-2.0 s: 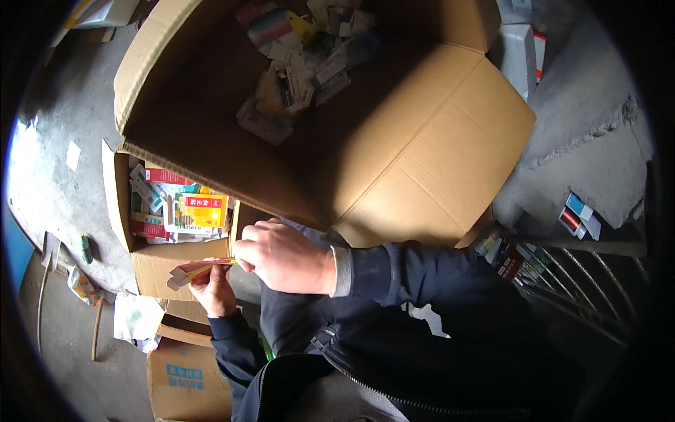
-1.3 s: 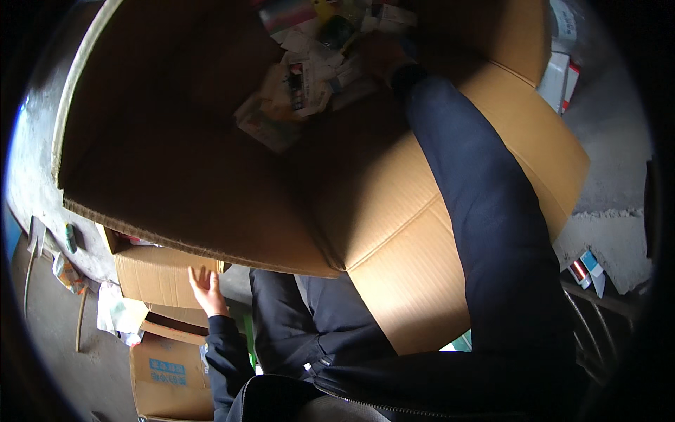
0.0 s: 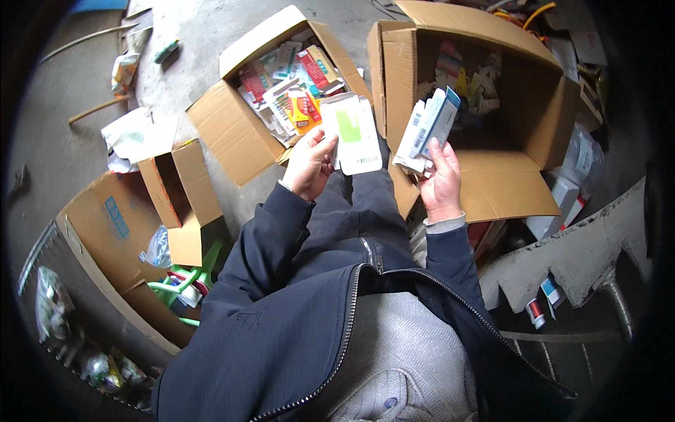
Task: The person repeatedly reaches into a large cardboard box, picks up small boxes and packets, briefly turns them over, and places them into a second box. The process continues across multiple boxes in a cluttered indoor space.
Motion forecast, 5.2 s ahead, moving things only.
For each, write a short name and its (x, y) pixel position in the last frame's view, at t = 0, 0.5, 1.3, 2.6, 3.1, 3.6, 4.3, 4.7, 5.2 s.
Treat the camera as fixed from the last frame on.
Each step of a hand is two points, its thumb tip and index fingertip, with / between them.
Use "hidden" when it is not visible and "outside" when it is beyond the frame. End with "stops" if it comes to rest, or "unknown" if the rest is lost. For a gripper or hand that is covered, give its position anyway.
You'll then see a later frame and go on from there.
large brown cardboard box: (469, 105) (469, 105) (469, 105) (469, 105) (469, 105) (469, 105) (464, 127) (445, 122) (436, 116)
flattened blue and white carton: (435, 123) (403, 112) (403, 76) (430, 90) (392, 96) (333, 126) (306, 68) stops
flattened white carton with green patch: (352, 133) (340, 143) (326, 118) (321, 131) (312, 131) (301, 133) (290, 78) stops
flattened white carton with green patch: (413, 135) (375, 149) (319, 177) (374, 107) (328, 121) hidden hidden hidden hidden
left hand: (336, 133)/(342, 125) (320, 168)/(327, 147) (278, 159)/(293, 151) (285, 170)/(261, 124) (278, 166)/(273, 141) (298, 161)/(289, 139) (417, 181)/(425, 158) (429, 214)/(448, 195) (428, 216)/(441, 197)
right hand: (435, 140)/(429, 132) (409, 154)/(394, 142) (393, 117)/(394, 111) (413, 134)/(409, 125) (366, 149)/(365, 140) (392, 135)/(393, 127) (471, 198)/(478, 204) (472, 143)/(474, 141) (413, 116)/(410, 104)

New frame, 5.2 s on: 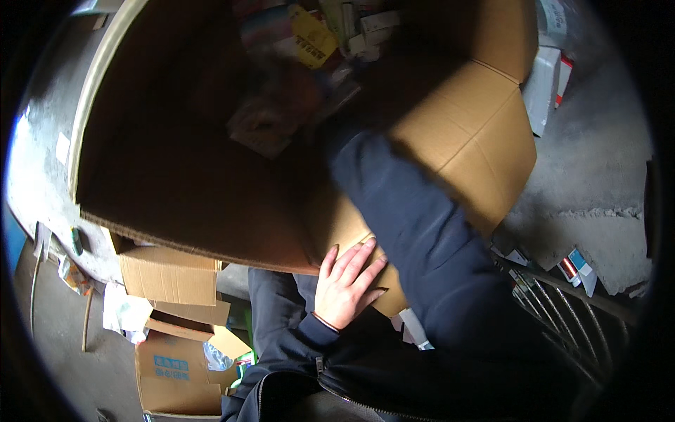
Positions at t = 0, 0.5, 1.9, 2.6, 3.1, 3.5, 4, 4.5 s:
large brown cardboard box: (301, 132) (306, 118) (326, 106) stops
white carton with yellow circle: hidden hidden (334, 116) (208, 157) (149, 283) (166, 323) hidden hidden
flattened white and grey carton: hidden hidden hidden (335, 169) (287, 161) (139, 255) (139, 255) hidden
blue, red and green carton: hidden hidden hidden (262, 221) (222, 290) (215, 320) (173, 270) hidden
white carton with green outline: hidden hidden hidden (214, 248) (228, 313) (217, 332) (205, 331) (167, 304)
left hand: (379, 292)/(381, 262) (382, 293)/(386, 257) (364, 229)/(289, 163) (272, 258)/(268, 211) (202, 324)/(200, 294) (206, 343)/(198, 320) (201, 336)/(198, 317) (197, 332)/(195, 313)
right hand: (286, 126)/(272, 112) (326, 55)/(341, 57) (343, 167)/(323, 124) (328, 226)/(328, 177) (287, 282)/(280, 267) (204, 333)/(204, 317) (180, 300)/(178, 282) (187, 284)/(186, 275)

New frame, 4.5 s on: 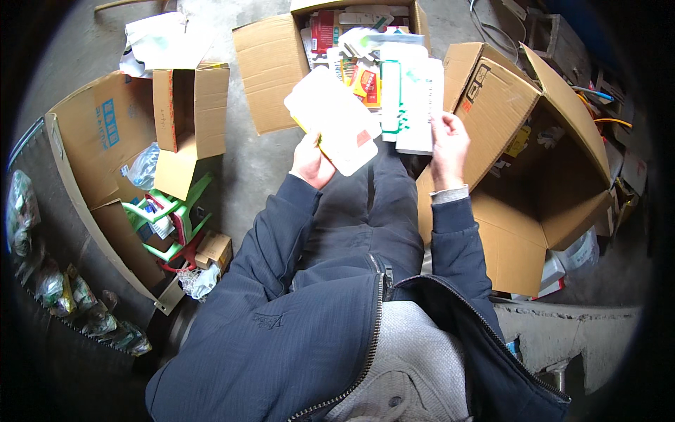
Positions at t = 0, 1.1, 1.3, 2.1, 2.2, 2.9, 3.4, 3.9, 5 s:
large brown cardboard box: (519, 158) (519, 158) (519, 158) (519, 158) (519, 158) (516, 149) (508, 148) (513, 159) (514, 169)
white carton with green outline: (409, 97) (371, 66) (371, 66) hidden hidden hidden hidden hidden hidden
white carton with red and yellow markings: (335, 118) (396, 107) (413, 103) (393, 64) stops
bunch of flattened cartons with yellow and maroon carton: (518, 140) (518, 140) (518, 140) (518, 140) (518, 140) (518, 140) (518, 140) (518, 140) (501, 121)
left hand: (317, 125)/(333, 117) (328, 126)/(341, 118) (327, 123)/(332, 114) (473, 157)/(488, 148) (493, 166)/(508, 165) (489, 175)/(498, 177) (485, 177)/(494, 180) (485, 175)/(495, 176) (483, 172)/(492, 173)
right hand: (429, 117)/(430, 113) (399, 129)/(397, 122) (420, 125)/(414, 120) (517, 177)/(517, 179) (519, 173)/(519, 175) (545, 133)/(547, 138) (547, 133)/(547, 136) (510, 144)/(514, 143) (492, 131)/(500, 127)

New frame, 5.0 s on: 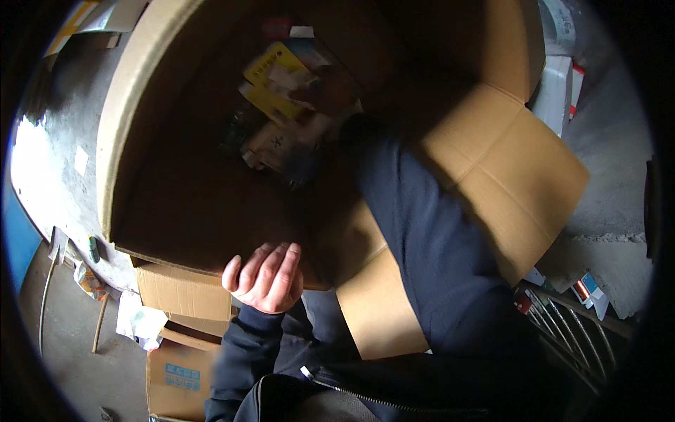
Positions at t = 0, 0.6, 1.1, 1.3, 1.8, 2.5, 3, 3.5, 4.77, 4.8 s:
large brown cardboard box: (327, 148) (330, 147) (310, 149) (304, 144) (299, 154) (332, 194) stops
bunch of flattened cartons with yellow and maroon carton: (280, 84) (214, 134) (358, 64) (353, 50) (317, 31) (194, 293) (178, 282) (165, 235) stops
yellow and white flat packet: hidden (310, 79) (310, 79) (310, 79) (310, 79) (310, 79) (310, 79) (310, 79) (247, 280) (247, 305)
left hand: (284, 262)/(293, 244) (283, 263)/(292, 242) (287, 259)/(295, 245) (286, 262)/(296, 246) (291, 259)/(298, 244) (245, 349)/(221, 317) (175, 296)/(170, 286) (239, 301)/(224, 287) (276, 332)/(234, 298) (278, 334)/(229, 298)
right hand: (297, 98)/(299, 77) (253, 146)/(248, 126) (353, 105)/(353, 83) (355, 69)/(360, 61) (318, 58)/(325, 39) (253, 349)/(222, 287) (262, 251)/(261, 227) (335, 103)/(353, 95) (300, 258)/(295, 249) (285, 302)/(277, 282)

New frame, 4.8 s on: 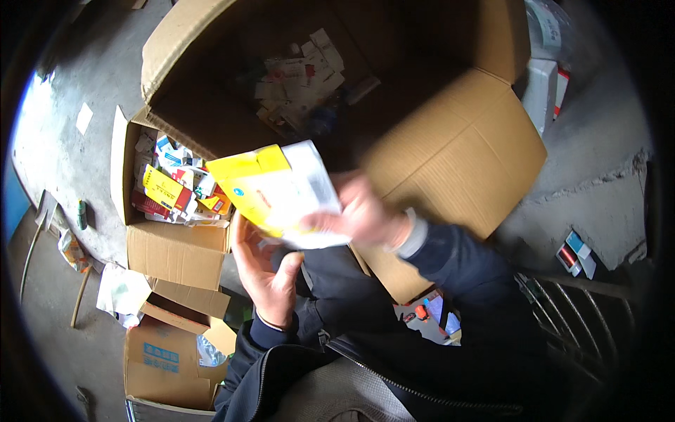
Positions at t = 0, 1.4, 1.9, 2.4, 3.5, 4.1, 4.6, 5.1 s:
yellow and white flat packet: (280, 195) (293, 248) (217, 237) (208, 192) stops
clear plastic bottles with blue and green labels: (325, 116) (325, 116) (325, 116) (325, 116) (282, 81) (313, 266) (304, 342) (212, 360)
left hand: (294, 251)/(244, 217) (243, 291)/(230, 290) (212, 285)/(203, 283) (227, 258)/(213, 246) (289, 252)/(283, 235) (245, 313)/(237, 305) (231, 294)/(225, 287) (223, 365)/(172, 320)
right hand: (318, 193)/(306, 185) (300, 254)/(269, 255) (300, 256)/(284, 240) (345, 107)/(340, 97) (288, 103)/(282, 61) (353, 290)/(311, 221) (327, 355)/(281, 281) (231, 383)/(195, 329)

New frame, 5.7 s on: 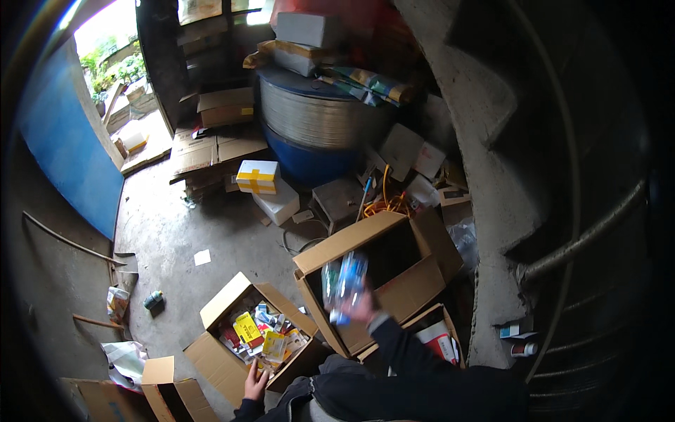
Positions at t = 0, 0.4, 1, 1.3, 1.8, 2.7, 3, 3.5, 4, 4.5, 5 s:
large brown cardboard box: (380, 274) (380, 274) (380, 274) (380, 274) (380, 274) (359, 306) (356, 326) stops
clear plastic bottles with blue and green labels: (345, 285) (378, 43) hidden hidden hidden hidden hidden hidden hidden hidden hidden
bunch of flattened white cartons: (341, 297) (341, 297) (341, 297) (341, 297) (341, 297) (341, 297) (341, 297) (337, 299) (338, 297) (339, 295) (355, 284)
left hand: (266, 374)/(256, 361) (270, 400)/(260, 394) (255, 404)/(250, 398) (265, 381)/(259, 374) (268, 375)/(262, 368) (372, 335)/(371, 340) (382, 377)/(383, 376) (380, 380)/(385, 376) (372, 359)/(375, 356) (364, 325)/(364, 318) (346, 298)/(343, 297)
right hand: (362, 269)/(335, 272) (397, 84)/(384, 83) (371, 307)/(367, 300) (390, 304)/(387, 297) (386, 301)/(383, 295) (366, 282)/(368, 280) (342, 297)/(345, 293) (349, 307)/(350, 303) (340, 304)/(343, 298) (349, 299)/(353, 296) (353, 298)/(356, 298)

